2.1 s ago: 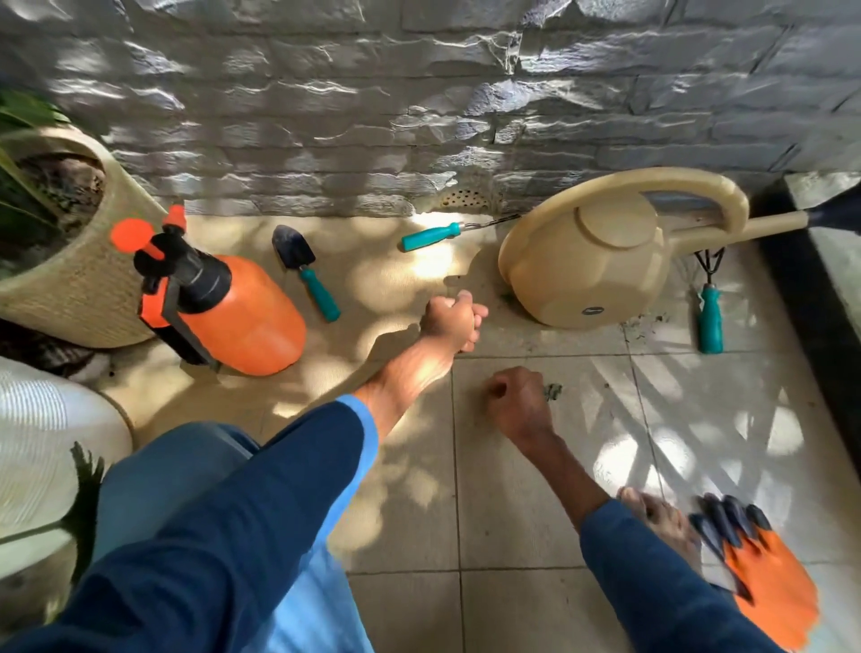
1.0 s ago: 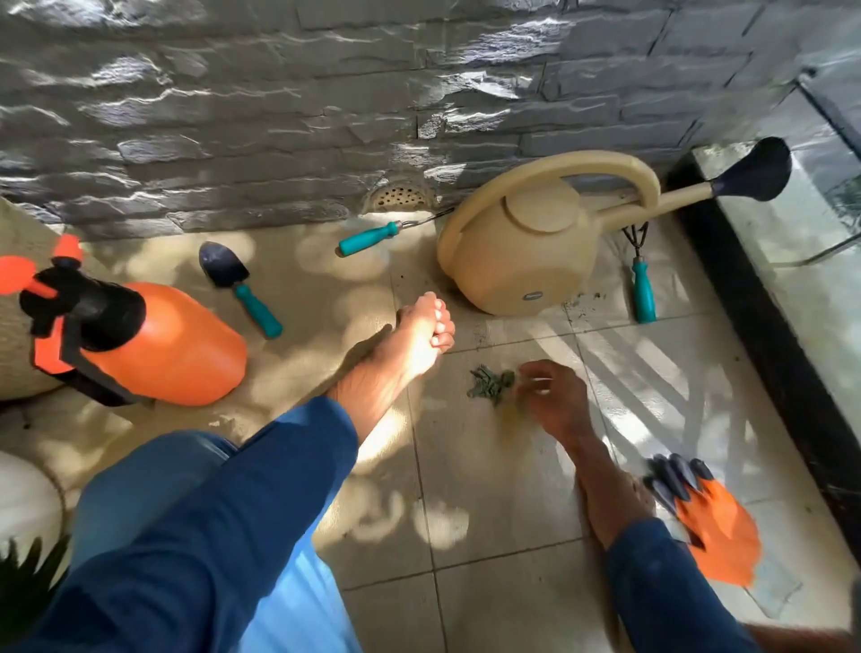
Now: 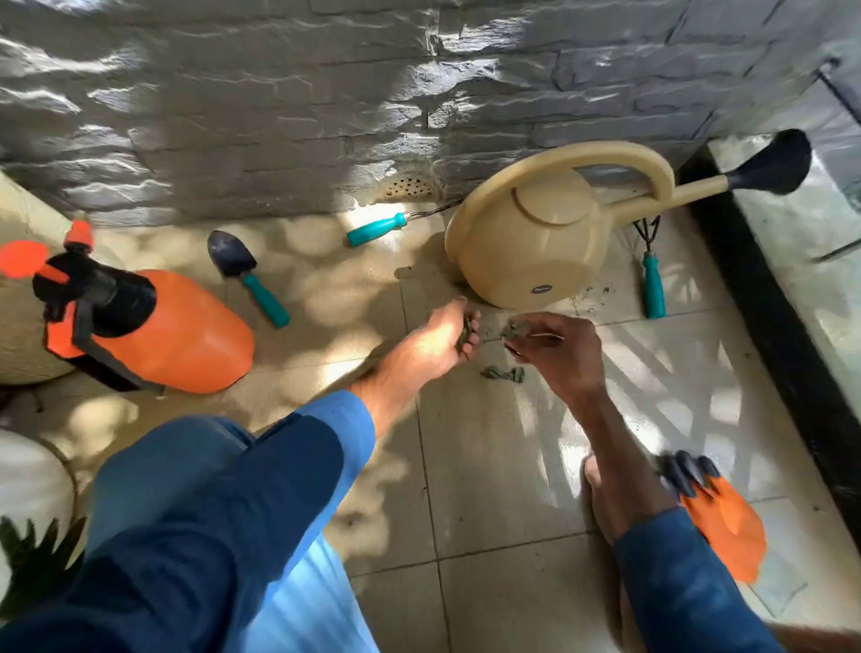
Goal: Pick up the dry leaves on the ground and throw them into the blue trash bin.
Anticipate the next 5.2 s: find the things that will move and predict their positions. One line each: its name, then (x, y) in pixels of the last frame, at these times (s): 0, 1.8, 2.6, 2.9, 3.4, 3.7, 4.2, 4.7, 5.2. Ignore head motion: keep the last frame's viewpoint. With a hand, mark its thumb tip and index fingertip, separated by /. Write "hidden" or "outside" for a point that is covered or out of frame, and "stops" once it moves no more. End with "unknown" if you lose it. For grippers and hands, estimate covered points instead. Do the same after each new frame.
beige watering can: (541, 234) (541, 234) (528, 237) (533, 242) (627, 291) (625, 292) (614, 296) stops
left hand: (461, 309)/(476, 320) (425, 289)/(438, 292) (425, 280)/(438, 297) (432, 277)/(444, 295) (449, 284)/(453, 298) (461, 288)/(467, 298) (460, 281)/(466, 292) (406, 274)/(411, 291) (380, 283)/(386, 298)
right hand: (512, 338)/(513, 326) (456, 325)/(439, 321) (534, 124)/(546, 171) (568, 151)/(575, 169) (681, 226)/(667, 248) (681, 229)/(678, 234) (675, 225)/(713, 214) (454, 293)/(461, 275) (441, 316)/(429, 319)

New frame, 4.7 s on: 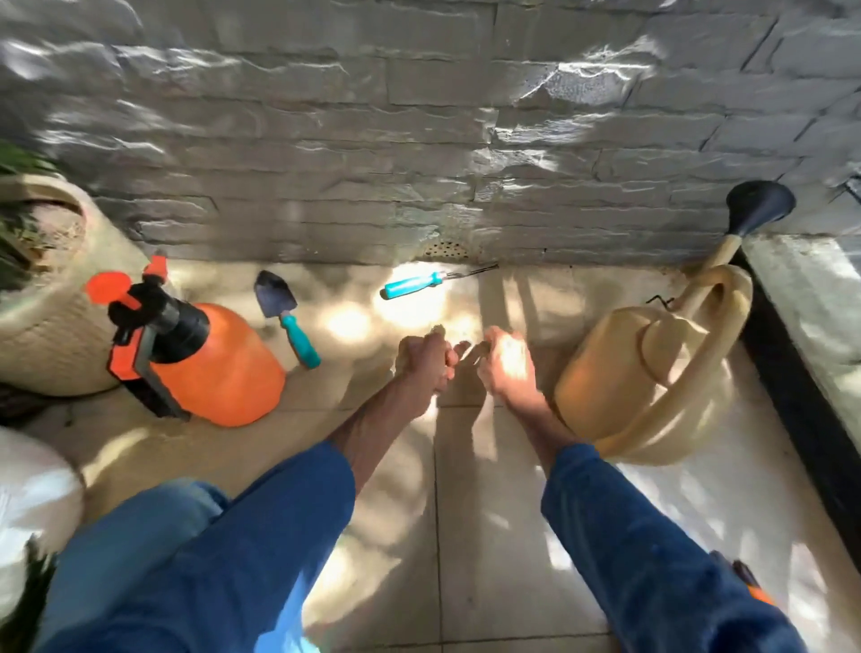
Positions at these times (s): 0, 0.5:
left hand: (441, 332)/(446, 350) (415, 338)/(420, 354)
right hand: (485, 355)/(493, 338) (469, 376)/(457, 378)

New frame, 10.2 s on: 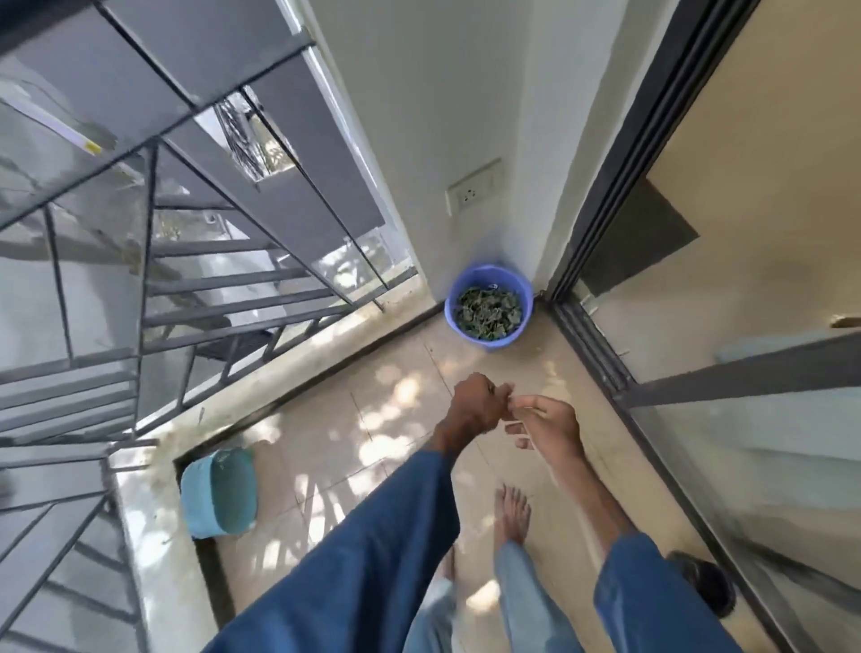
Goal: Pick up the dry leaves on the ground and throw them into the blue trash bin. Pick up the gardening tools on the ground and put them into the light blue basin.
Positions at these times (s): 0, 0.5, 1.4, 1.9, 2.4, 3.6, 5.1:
left hand: (508, 383)/(497, 417) (468, 320)/(470, 338) (483, 295)/(470, 314) unknown
right hand: (514, 409)/(507, 408) (487, 361)/(481, 360) (504, 340)/(500, 339) (506, 379)/(502, 373) (556, 506)/(552, 499) (306, 552)/(314, 553) (183, 490)/(187, 493)

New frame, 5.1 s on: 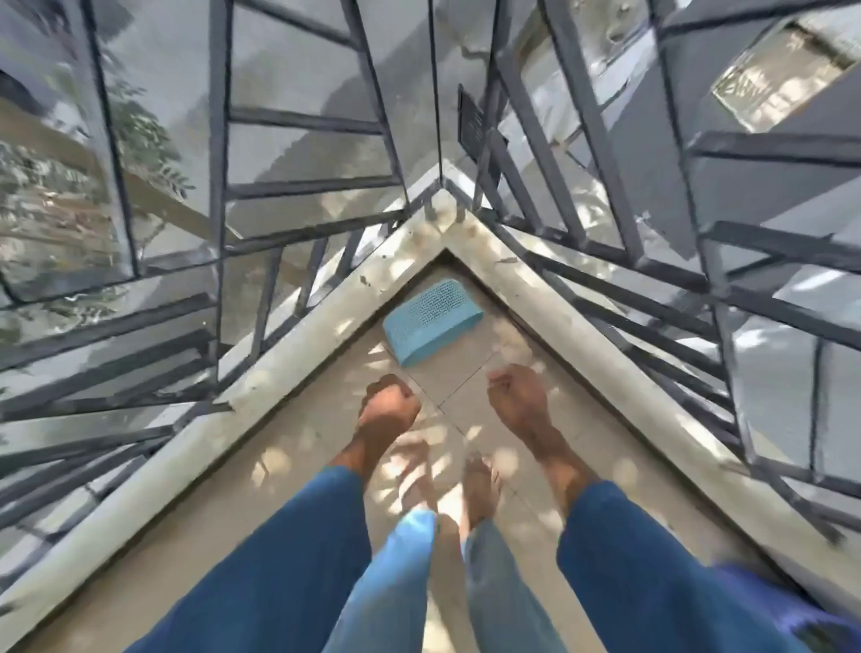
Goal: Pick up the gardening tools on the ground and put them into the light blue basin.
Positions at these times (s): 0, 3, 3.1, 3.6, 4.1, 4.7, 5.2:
left hand: (415, 398)/(413, 402) outside outside outside outside outside outside
right hand: (494, 390)/(485, 387) outside outside outside outside outside outside

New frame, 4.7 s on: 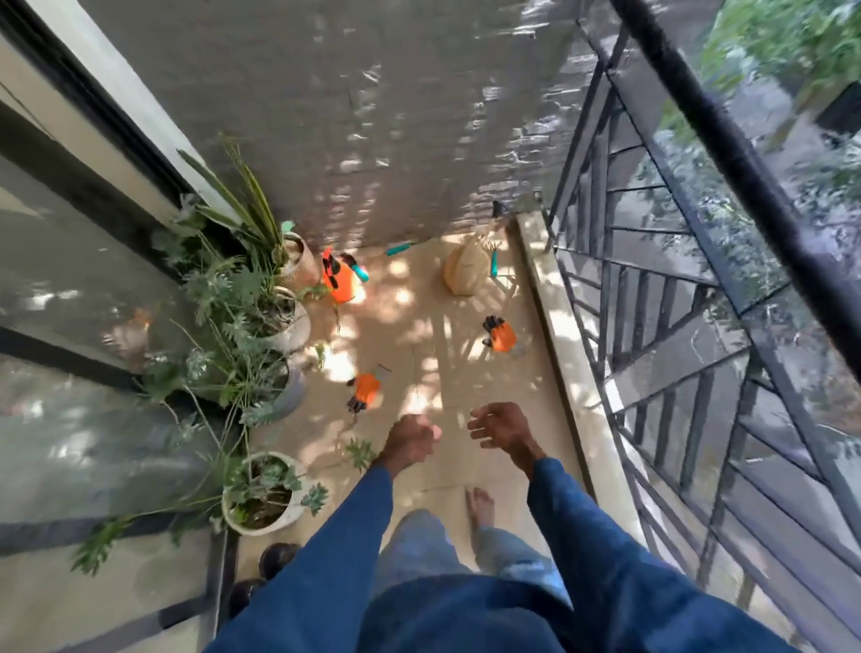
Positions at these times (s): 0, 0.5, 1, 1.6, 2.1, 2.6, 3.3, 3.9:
teal-handled three-prong hand rake: (494, 260) (494, 260) (494, 260) (494, 260) (494, 260) (494, 260) (505, 247) (424, 231)
left hand: (435, 443)/(433, 445) (456, 326)/(457, 331) (461, 260)/(466, 261) (464, 198)/(466, 210) (460, 233)/(458, 242) (466, 240)/(465, 246) (471, 220)/(471, 221) (427, 230)/(424, 234)
right hand: (486, 425)/(474, 423) (496, 328)/(489, 330) (500, 243)/(497, 245) (493, 223)/(487, 222) (485, 256)/(481, 254) (496, 260)/(500, 263) (497, 246)/(495, 255) (424, 225)/(427, 233)

